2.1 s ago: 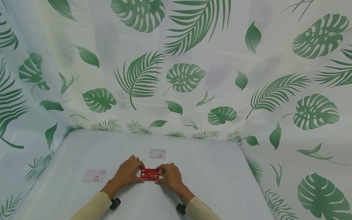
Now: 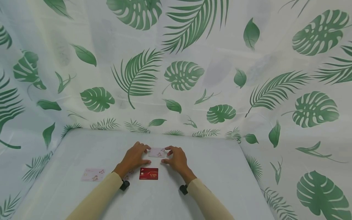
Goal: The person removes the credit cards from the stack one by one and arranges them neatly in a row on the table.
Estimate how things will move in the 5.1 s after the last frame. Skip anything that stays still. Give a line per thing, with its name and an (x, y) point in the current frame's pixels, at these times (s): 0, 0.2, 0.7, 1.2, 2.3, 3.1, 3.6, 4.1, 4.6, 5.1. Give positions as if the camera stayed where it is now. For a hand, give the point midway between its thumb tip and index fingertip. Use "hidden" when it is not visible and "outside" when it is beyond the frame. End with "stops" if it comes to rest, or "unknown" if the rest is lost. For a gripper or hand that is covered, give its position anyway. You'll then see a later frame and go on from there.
pink floral card: (157, 153) (157, 153) (157, 152) (157, 152) (157, 150) (159, 151) (162, 152) (163, 153) (166, 155) (168, 158)
left hand: (157, 155) (156, 154) (157, 152) (158, 152) (158, 150) (160, 151) (163, 152) (164, 153) (166, 155) (168, 158)
right hand: (169, 154) (170, 153) (169, 152) (169, 152) (168, 150) (171, 150) (173, 151) (175, 153) (178, 155) (180, 158)

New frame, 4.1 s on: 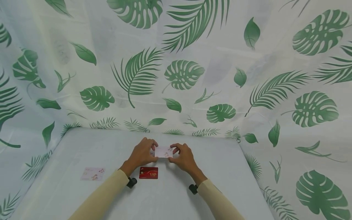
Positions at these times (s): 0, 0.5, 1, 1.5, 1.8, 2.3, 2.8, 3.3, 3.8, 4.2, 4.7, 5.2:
pink floral card: (163, 152) (166, 154) (168, 157) (169, 160) (170, 162) (172, 164) (172, 169) (172, 172) stops
left hand: (164, 152) (166, 154) (168, 157) (170, 160) (171, 161) (171, 164) (171, 168) (172, 171) (171, 172) (171, 172) (171, 171) (167, 162)
right hand: (175, 152) (178, 154) (180, 157) (182, 160) (182, 162) (184, 165) (184, 169) (183, 171) (183, 172) (183, 172) (183, 170) (180, 161)

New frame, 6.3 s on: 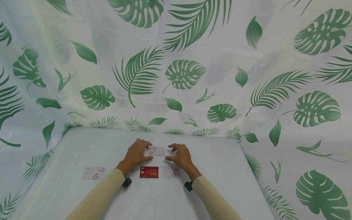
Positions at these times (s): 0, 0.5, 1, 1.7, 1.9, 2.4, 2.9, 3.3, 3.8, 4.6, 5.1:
pink floral card: (157, 151) (157, 151) (157, 150) (157, 150) (157, 150) (157, 149) (158, 148) (160, 148) (163, 148) (168, 150) (171, 152)
left hand: (159, 151) (157, 150) (157, 150) (157, 150) (157, 150) (158, 150) (159, 148) (161, 148) (164, 148) (169, 150) (172, 151)
right hand: (173, 152) (170, 151) (169, 150) (168, 150) (167, 151) (167, 149) (169, 148) (170, 147) (174, 148) (179, 151) (182, 153)

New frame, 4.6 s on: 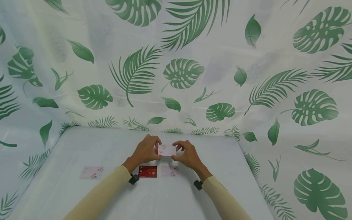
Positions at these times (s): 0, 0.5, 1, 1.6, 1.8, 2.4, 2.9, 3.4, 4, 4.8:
pink floral card: (167, 150) (170, 151) (174, 154) (177, 156) (178, 157) (181, 159) (184, 161) (186, 163) (188, 167) (190, 171)
left hand: (168, 150) (171, 151) (174, 153) (178, 155) (179, 155) (182, 158) (185, 160) (187, 162) (189, 166) (191, 169)
right hand: (177, 150) (181, 152) (184, 154) (188, 156) (189, 157) (192, 159) (195, 162) (197, 164) (199, 167) (201, 170)

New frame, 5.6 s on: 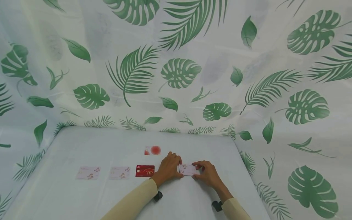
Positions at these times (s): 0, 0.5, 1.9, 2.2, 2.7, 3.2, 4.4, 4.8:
left hand: (188, 169) (188, 169) (178, 159) (175, 157) (169, 154) (163, 152) (154, 149) (154, 149)
right hand: (198, 169) (199, 170) (190, 158) (187, 157) (181, 155) (175, 153) (165, 149) (164, 149)

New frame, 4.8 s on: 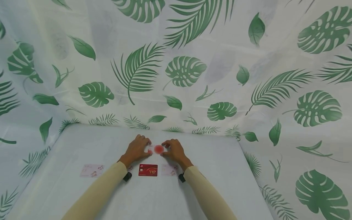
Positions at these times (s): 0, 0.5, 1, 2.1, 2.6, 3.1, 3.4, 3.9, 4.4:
white card with red circle: (156, 150) (156, 150) (156, 150) (156, 149) (160, 149) (163, 149) (165, 149) (170, 151) (173, 152)
left hand: (157, 148) (158, 149) (158, 149) (159, 149) (162, 149) (165, 148) (168, 148) (171, 149) (175, 150)
right hand: (168, 149) (167, 149) (167, 150) (167, 149) (170, 149) (173, 149) (175, 149) (179, 150) (184, 151)

